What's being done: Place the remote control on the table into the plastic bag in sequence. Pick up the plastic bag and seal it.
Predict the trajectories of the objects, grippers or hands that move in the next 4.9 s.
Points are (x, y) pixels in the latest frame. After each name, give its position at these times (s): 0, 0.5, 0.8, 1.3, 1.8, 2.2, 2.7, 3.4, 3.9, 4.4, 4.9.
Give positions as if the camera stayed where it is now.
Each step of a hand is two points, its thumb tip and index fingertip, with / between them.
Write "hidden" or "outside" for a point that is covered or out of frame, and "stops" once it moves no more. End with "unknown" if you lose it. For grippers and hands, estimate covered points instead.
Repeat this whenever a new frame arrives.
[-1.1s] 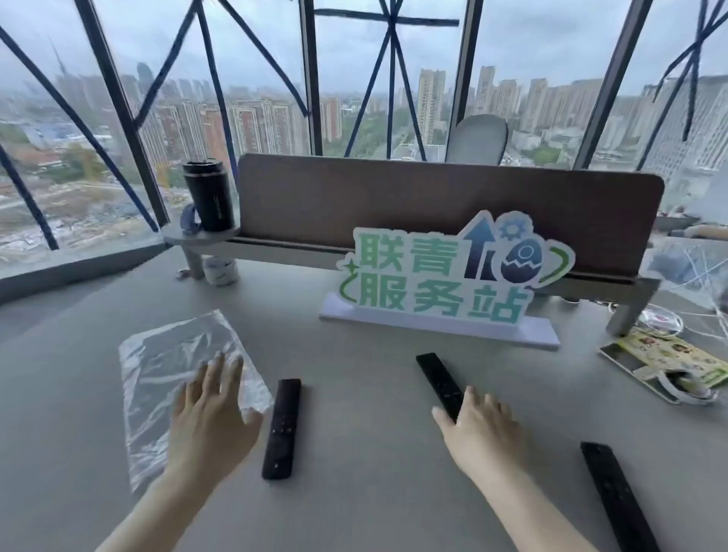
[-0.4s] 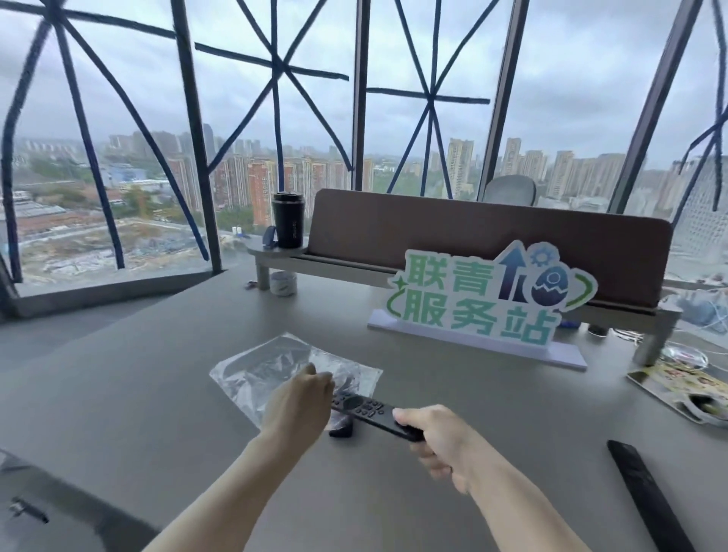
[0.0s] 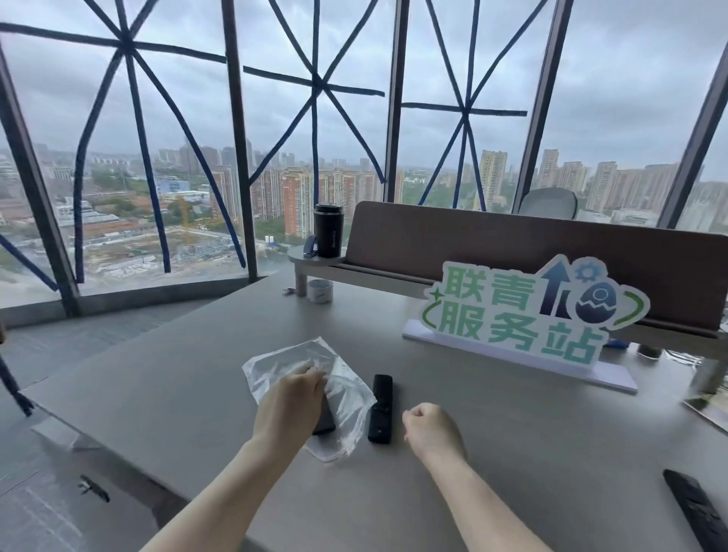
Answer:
clear plastic zip bag: (309, 393) (308, 394) (341, 398) (390, 412) (464, 430) (457, 440) (449, 441) (547, 442) (589, 458) (622, 460) (607, 453)
black remote control with number buttons: (322, 414) (319, 416) (333, 412) (357, 405) (405, 420) (401, 421) (402, 413) (488, 460) (521, 486) (535, 490) (515, 485)
slim black remote control: (381, 407) (426, 411) (418, 437) (419, 448) (480, 451) (457, 465) (450, 463) (555, 494) (562, 509) (578, 520) (562, 514)
long black remote control: (702, 512) (702, 512) (702, 512) (682, 506) (661, 498) (480, 464) (476, 469) (516, 480) (560, 496) (577, 503) (567, 496)
left hand: (319, 374)/(322, 387) (322, 381)/(318, 403) (385, 366)/(377, 389) (448, 367)/(445, 379) (494, 382)/(491, 402) (485, 393)/(479, 420) (433, 471)/(446, 451) (469, 319)/(471, 314) (485, 330)/(488, 335) (550, 319)/(554, 329) (551, 309)/(552, 324)
right hand: (411, 418)/(409, 433) (433, 411)/(440, 428) (440, 431)/(440, 456) (641, 479)/(650, 482) (690, 514)/(708, 544) (539, 444)/(530, 461) (532, 437)/(516, 434) (643, 327)/(618, 323) (704, 340)/(672, 343) (567, 318)/(576, 328) (571, 308)/(578, 324)

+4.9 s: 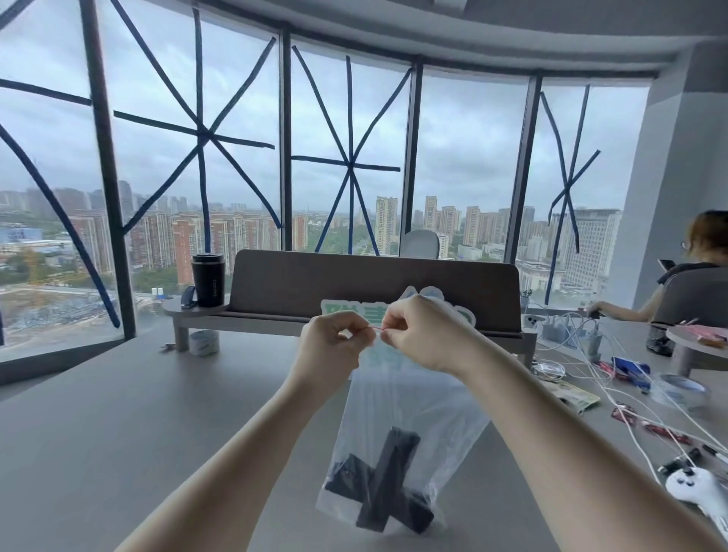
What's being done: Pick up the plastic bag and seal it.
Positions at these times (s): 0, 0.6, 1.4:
clear plastic zip bag: (400, 432) (358, 419) (320, 422)
black remote control with number buttons: (350, 480) (307, 466) (274, 473)
slim black remote control: (392, 496) (348, 483) (315, 487)
long black remote control: (388, 478) (346, 464) (312, 464)
left hand: (369, 332)/(369, 343) (307, 330)/(314, 333) (258, 332)/(268, 331)
right hand: (381, 328)/(386, 340) (413, 343)/(416, 352) (375, 333)/(409, 347)

